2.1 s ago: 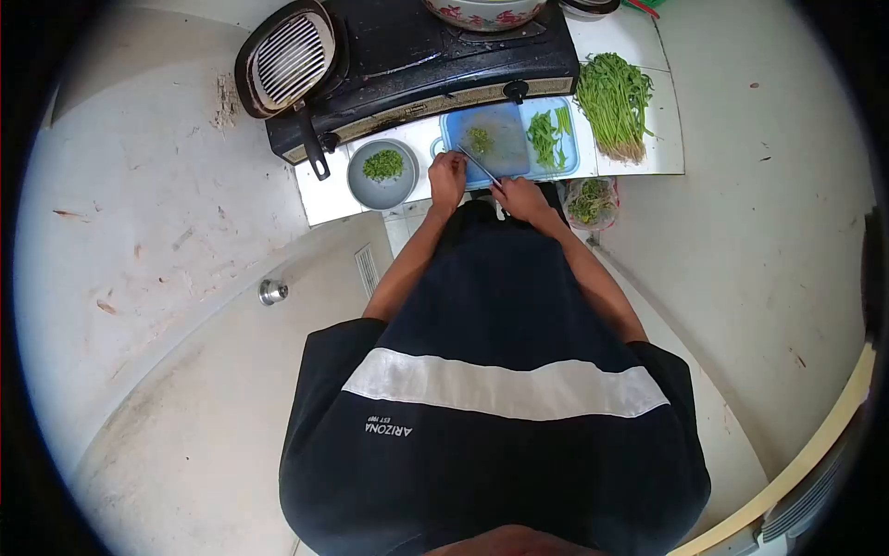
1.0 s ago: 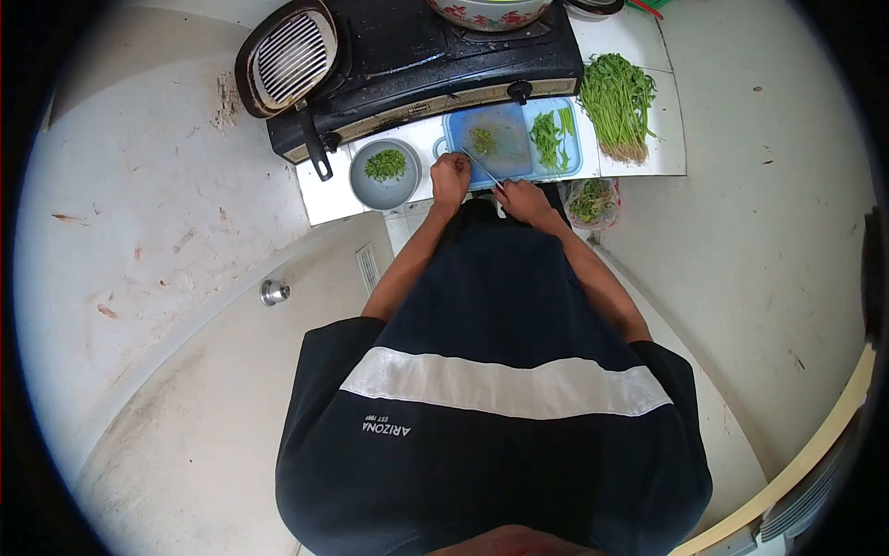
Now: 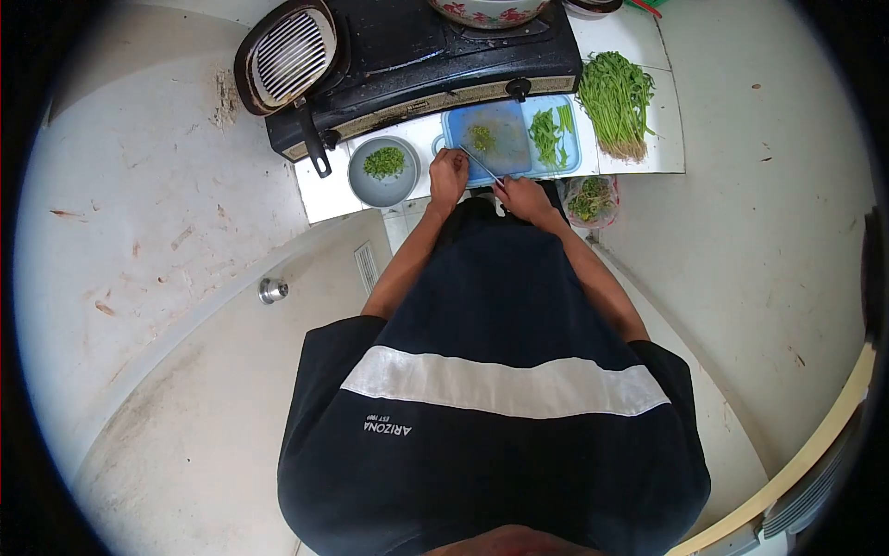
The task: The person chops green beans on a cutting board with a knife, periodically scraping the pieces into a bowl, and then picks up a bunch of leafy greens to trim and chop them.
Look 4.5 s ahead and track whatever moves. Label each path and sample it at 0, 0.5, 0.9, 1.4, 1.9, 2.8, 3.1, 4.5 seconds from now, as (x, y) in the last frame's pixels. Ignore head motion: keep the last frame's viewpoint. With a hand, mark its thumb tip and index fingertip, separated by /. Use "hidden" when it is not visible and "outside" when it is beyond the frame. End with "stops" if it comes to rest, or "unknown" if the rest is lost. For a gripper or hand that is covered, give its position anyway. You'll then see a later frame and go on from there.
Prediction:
small kitchen knife: (489, 171) (484, 167) (485, 168) (483, 167) (491, 164) (486, 171) (482, 169) (524, 161)
left hand: (464, 159)/(465, 156) (464, 159)/(464, 157) (464, 160)/(463, 155) (464, 159)/(463, 155) (462, 159)/(462, 156) (463, 159)/(463, 156) (463, 159)/(462, 156) (470, 157)/(487, 134)
right hand: (495, 188)/(509, 190) (491, 184)/(506, 187) (493, 185)/(507, 186) (491, 186)/(504, 189) (498, 183)/(512, 187) (497, 190)/(510, 191) (490, 185)/(504, 187) (534, 180)/(550, 177)

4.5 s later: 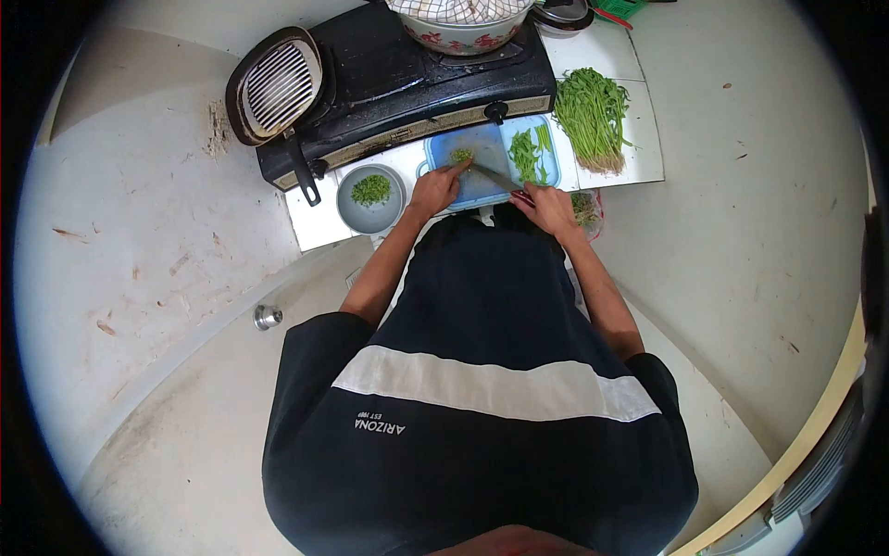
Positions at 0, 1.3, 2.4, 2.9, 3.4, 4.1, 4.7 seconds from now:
small kitchen knife: (506, 182) (483, 169) (565, 176) (565, 166) (562, 164) (562, 173) (497, 207)
green bean: (540, 138) (540, 138) (541, 136) (541, 135) (542, 133) (532, 138) (458, 187)
left hand: (454, 182)/(469, 159) (467, 185)/(470, 160) (534, 135)/(534, 128) (539, 137)/(533, 131) (540, 137)/(531, 134) (535, 144)/(532, 141) (459, 192)/(454, 186)
right hand: (515, 200)/(531, 197) (496, 180)/(508, 170) (574, 195)/(580, 203) (569, 179)/(578, 195) (564, 176)/(573, 193) (569, 190)/(579, 201) (511, 220)/(524, 221)

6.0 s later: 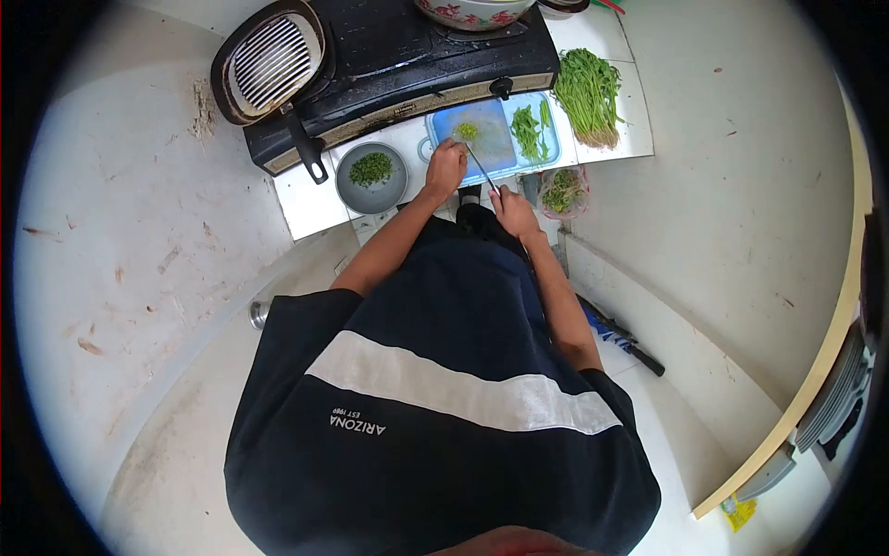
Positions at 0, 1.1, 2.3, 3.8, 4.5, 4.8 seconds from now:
green bean: (460, 143) (460, 159) stops
right hand: (491, 193)/(501, 197) (498, 183)/(508, 180) (494, 175)/(504, 175) stops

